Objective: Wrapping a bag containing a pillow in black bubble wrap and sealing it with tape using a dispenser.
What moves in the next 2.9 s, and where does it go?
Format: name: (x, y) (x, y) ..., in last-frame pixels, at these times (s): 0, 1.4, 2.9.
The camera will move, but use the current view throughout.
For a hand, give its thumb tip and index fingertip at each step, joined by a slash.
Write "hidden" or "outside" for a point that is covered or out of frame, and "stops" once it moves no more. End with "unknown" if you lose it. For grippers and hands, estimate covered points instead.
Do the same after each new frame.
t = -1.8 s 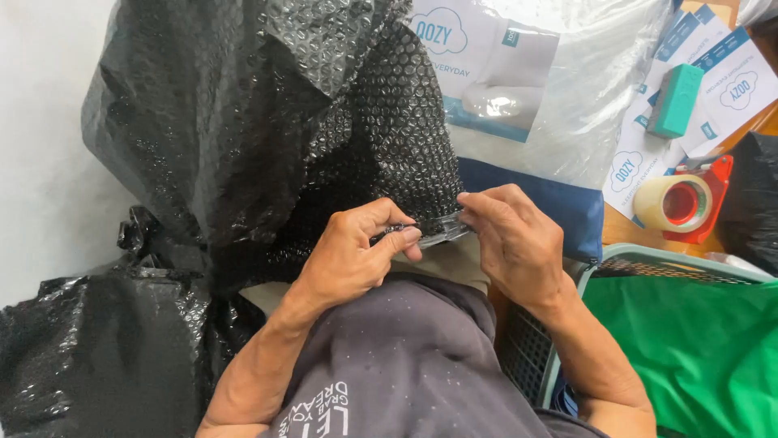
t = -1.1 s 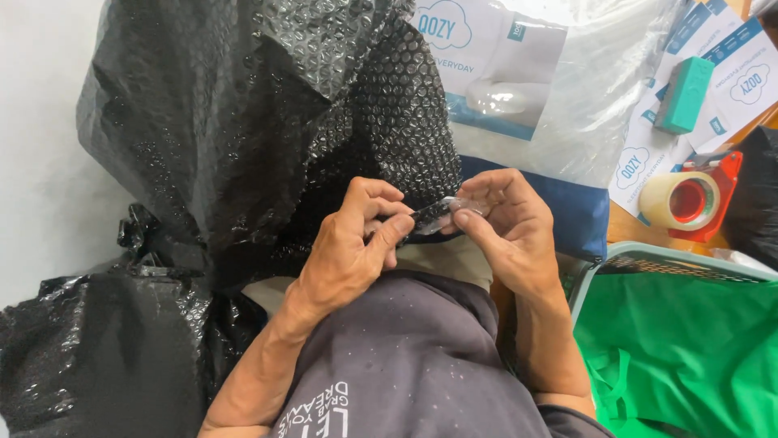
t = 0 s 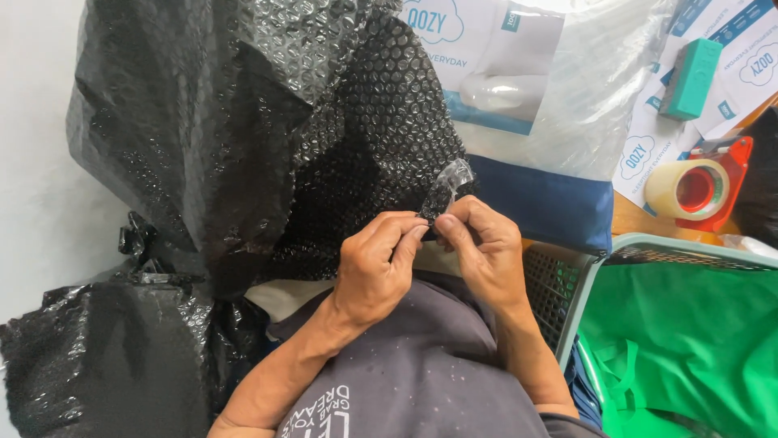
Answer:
black bubble wrap sheet: (267, 131) (261, 129) (273, 91)
scrap of clear tape: (445, 189) (518, 288) hidden
left hand: (421, 225)/(428, 222) (394, 263)/(400, 266) outside
right hand: (443, 213)/(437, 231) (515, 273)/(513, 285) (502, 260)/(497, 257)

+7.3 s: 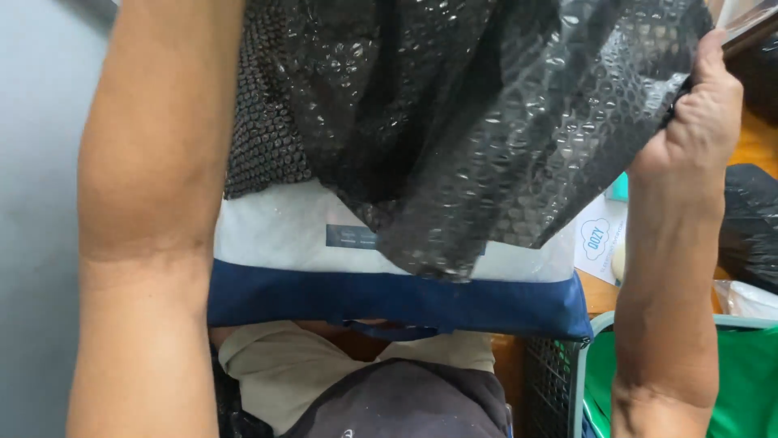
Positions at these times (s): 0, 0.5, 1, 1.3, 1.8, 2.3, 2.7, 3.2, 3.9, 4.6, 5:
black bubble wrap sheet: (450, 116) (455, 137) (478, 96) (441, 102) (438, 121) (401, 139) (368, 143) (367, 153) (370, 162) (370, 121) (361, 121)
right hand: (716, 27)/(673, 22) (633, 73)/(589, 70) (707, 24)/(663, 14) (616, 14)/(577, 10) (544, 179)/(541, 151) (432, 208)/(448, 226) (414, 223)/(429, 218) (430, 215)/(461, 232) (427, 238)/(461, 194) (481, 203)/(475, 194) (524, 213)/(548, 169)

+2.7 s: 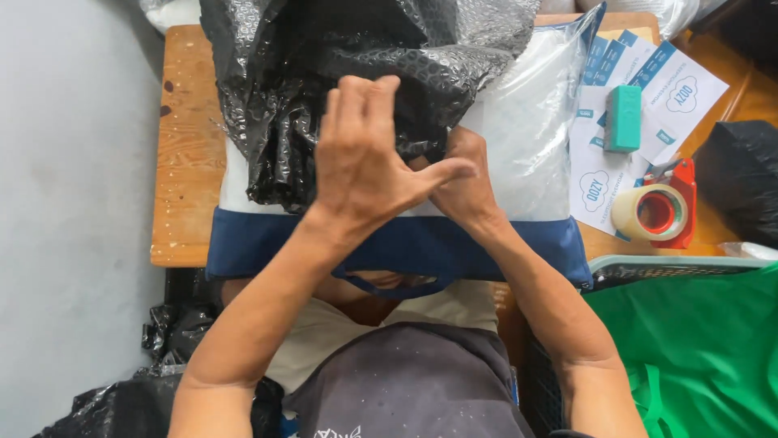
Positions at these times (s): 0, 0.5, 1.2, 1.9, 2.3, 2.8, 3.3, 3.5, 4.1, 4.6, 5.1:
black bubble wrap sheet: (359, 67) (358, 77) (357, 69) (361, 46) (353, 49) (349, 68) (346, 87) (347, 90) (345, 91) (334, 98) (335, 101)
left hand: (468, 162)/(390, 80) (458, 151)/(397, 118) (330, 79)/(351, 80) (300, 101)/(314, 39) (335, 106)/(291, 38) (357, 128)/(371, 111) (380, 164)/(381, 142) (375, 164)/(375, 149) (378, 162)/(385, 158) (361, 157)/(360, 157) (363, 153)/(358, 151)
right hand: (407, 155)/(423, 152) (424, 150)/(454, 164) (420, 165)/(448, 111) (472, 134)/(465, 120) (513, 138)/(533, 86) (383, 136)/(375, 112) (395, 148)/(395, 144) (392, 159)/(397, 142) (399, 169)/(389, 162) (461, 155)/(448, 154) (475, 182)/(460, 181)

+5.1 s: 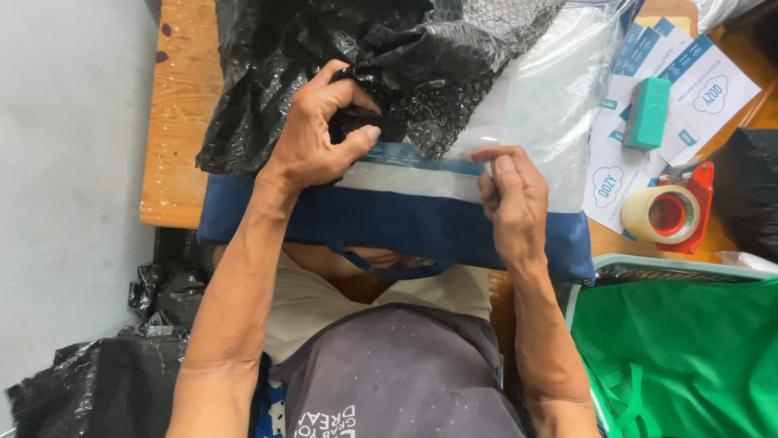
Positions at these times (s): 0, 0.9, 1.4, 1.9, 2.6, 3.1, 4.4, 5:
black bubble wrap sheet: (353, 61) (360, 53) (357, 57) (359, 70) (359, 82) (359, 79) (369, 70) (376, 64)
left hand: (378, 124)/(372, 121) (415, 107)/(411, 99) (421, 108)/(406, 96) (446, 125)/(405, 102) (451, 119)/(401, 103) (440, 138)/(437, 142) (479, 141)/(450, 119) (437, 128)/(461, 118)
right hand: (493, 167)/(477, 163) (432, 123)/(426, 116) (435, 141)/(433, 146) (447, 163)/(452, 161) (423, 175)/(424, 173) (440, 173)/(439, 172) (440, 157)/(447, 166) (458, 148)/(453, 164)

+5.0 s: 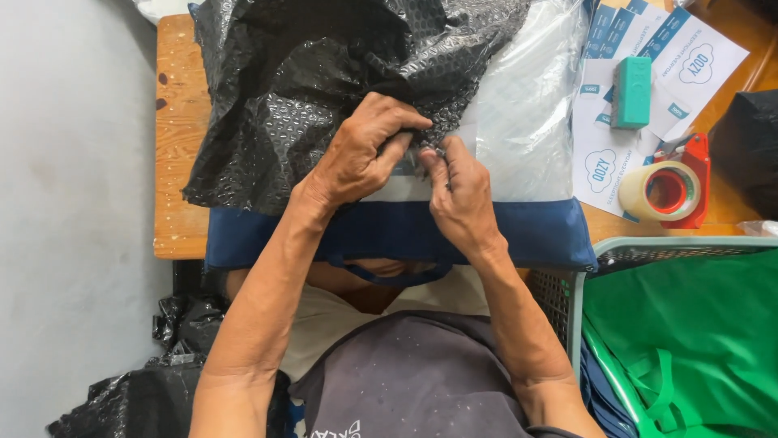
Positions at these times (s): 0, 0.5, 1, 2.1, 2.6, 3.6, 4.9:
black bubble wrap sheet: (340, 83) (338, 84) (332, 86) (334, 92) (332, 96) stops
left hand: (407, 134)/(428, 122) (411, 130)/(423, 127) (423, 142)/(408, 143) (418, 156)/(413, 157) (415, 161)/(407, 162) (410, 149)/(404, 143) (411, 153)/(433, 136)
right hand: (432, 151)/(430, 167) (446, 141)/(441, 160) (495, 134)/(486, 117) (472, 150)/(460, 131) (442, 173)/(435, 173) (424, 181)/(424, 148) (520, 183)/(506, 210)

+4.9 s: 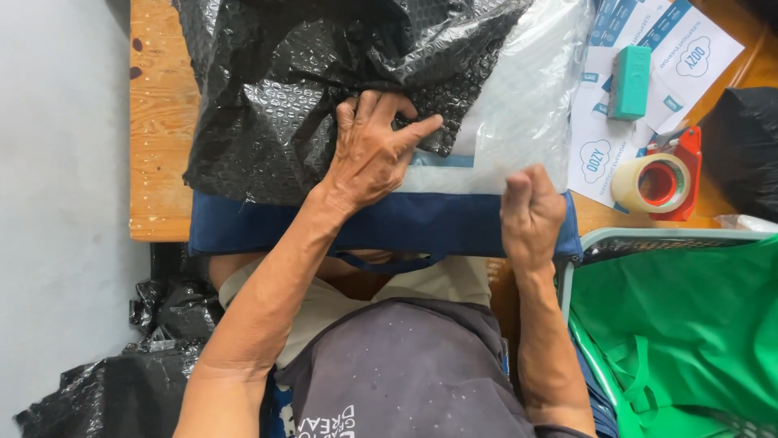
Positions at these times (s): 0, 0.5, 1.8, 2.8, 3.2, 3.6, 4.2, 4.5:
black bubble wrap sheet: (334, 79) (337, 86) (341, 74) (346, 87) (361, 82) (328, 85) (347, 104) (340, 93)
left hand: (412, 139)/(437, 122) (446, 158)/(471, 135) (233, 154)/(202, 143) (131, 147)/(199, 107) (195, 102)/(194, 96) (73, 143)/(50, 128) (112, 162)/(111, 138) (148, 123)/(127, 106)
right hand: (524, 174)/(507, 201) (513, 269)/(503, 271) (494, 268)/(500, 274) (524, 103)/(531, 97) (574, 102)/(577, 80) (634, 104)/(617, 87) (633, 83)/(613, 82) outside

